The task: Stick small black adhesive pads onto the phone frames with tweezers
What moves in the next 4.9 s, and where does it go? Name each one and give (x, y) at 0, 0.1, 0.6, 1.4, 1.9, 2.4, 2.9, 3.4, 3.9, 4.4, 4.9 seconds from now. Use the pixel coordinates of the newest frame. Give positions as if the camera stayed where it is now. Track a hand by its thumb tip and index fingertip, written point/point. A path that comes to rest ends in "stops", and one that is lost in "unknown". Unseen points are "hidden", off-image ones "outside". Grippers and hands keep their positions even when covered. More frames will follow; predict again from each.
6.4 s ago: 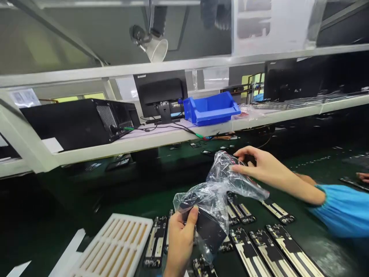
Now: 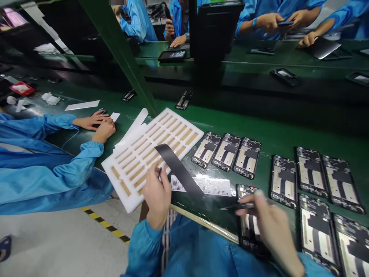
black tweezers: (239, 206) (230, 211) (217, 211) (248, 214) (246, 211) (227, 176) (226, 175) (240, 191) (247, 203) (257, 208) (254, 202)
small black adhesive pad: hidden hidden (202, 206) (209, 207) (209, 212) (209, 203) (209, 196) (210, 189) (218, 197) (224, 199) (200, 191)
left hand: (163, 170)/(159, 162) (173, 203)/(181, 192) (186, 225)/(200, 210) (216, 212)/(225, 205) (213, 202)/(226, 202) (193, 194)/(204, 176) (196, 188)/(206, 175) (212, 192)/(219, 190) (221, 202)/(230, 196) (225, 204)/(235, 192) (201, 195)/(202, 181)
right hand: (249, 195)/(233, 205) (222, 202)/(217, 208) (211, 209)/(206, 207) (247, 206)/(235, 206) (242, 207)/(232, 203) (225, 171)/(219, 173) (225, 172)/(219, 174) (239, 187)/(229, 190) (248, 199)/(238, 201) (257, 205)/(244, 203) unknown

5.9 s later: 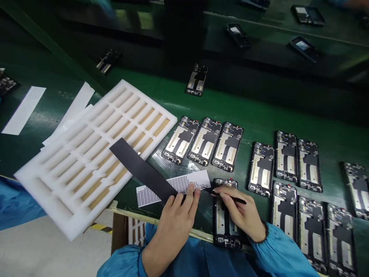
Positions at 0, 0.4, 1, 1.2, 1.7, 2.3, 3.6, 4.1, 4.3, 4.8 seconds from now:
black tweezers: (226, 195) (225, 193) (247, 189) (246, 188) (245, 188) (245, 188) (306, 257) (249, 186) (245, 186) (244, 185)
left hand: (183, 206)/(198, 190) (181, 207)/(198, 189) (195, 206)/(215, 188) (198, 202)/(216, 185) (199, 202)/(217, 184) (203, 198)/(216, 181) (206, 222)/(212, 202) (215, 201)/(219, 203) (215, 201)/(219, 200) (215, 201)/(219, 206)
right hand: (223, 194)/(215, 193) (222, 191)/(213, 187) (246, 184)/(234, 180) (245, 183)/(233, 179) (243, 183)/(232, 184) (243, 184)/(232, 184) (335, 247)/(282, 240) (245, 180)/(236, 182) (242, 181)/(234, 183) (241, 180)/(232, 180)

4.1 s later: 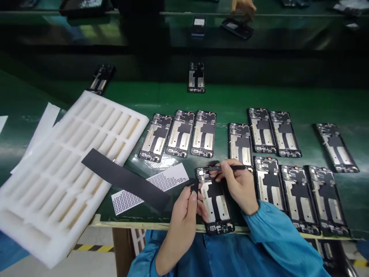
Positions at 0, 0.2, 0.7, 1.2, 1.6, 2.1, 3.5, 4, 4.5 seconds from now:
black tweezers: (228, 168) (226, 169) (225, 168) (224, 169) (226, 172) (234, 178) hidden hidden hidden
small black adhesive pad: (194, 187) (194, 187) (194, 187) (193, 188) (193, 193) (190, 196) (222, 224) (217, 218) (212, 218)
left hand: (198, 191)/(204, 192) (197, 190)/(204, 189) (198, 191)/(205, 195) (195, 191)/(202, 196) (195, 191)/(204, 188) (193, 191)/(202, 186) (218, 231)/(229, 217) (213, 216)/(219, 194) (217, 187)/(205, 163)
right hand: (222, 162)/(217, 167) (221, 164)/(217, 168) (220, 164)/(214, 167) (219, 164)/(213, 166) (219, 170)/(213, 171) (230, 174)/(222, 170) (247, 246)/(228, 220) (242, 240)/(223, 216) (239, 237)/(223, 218)

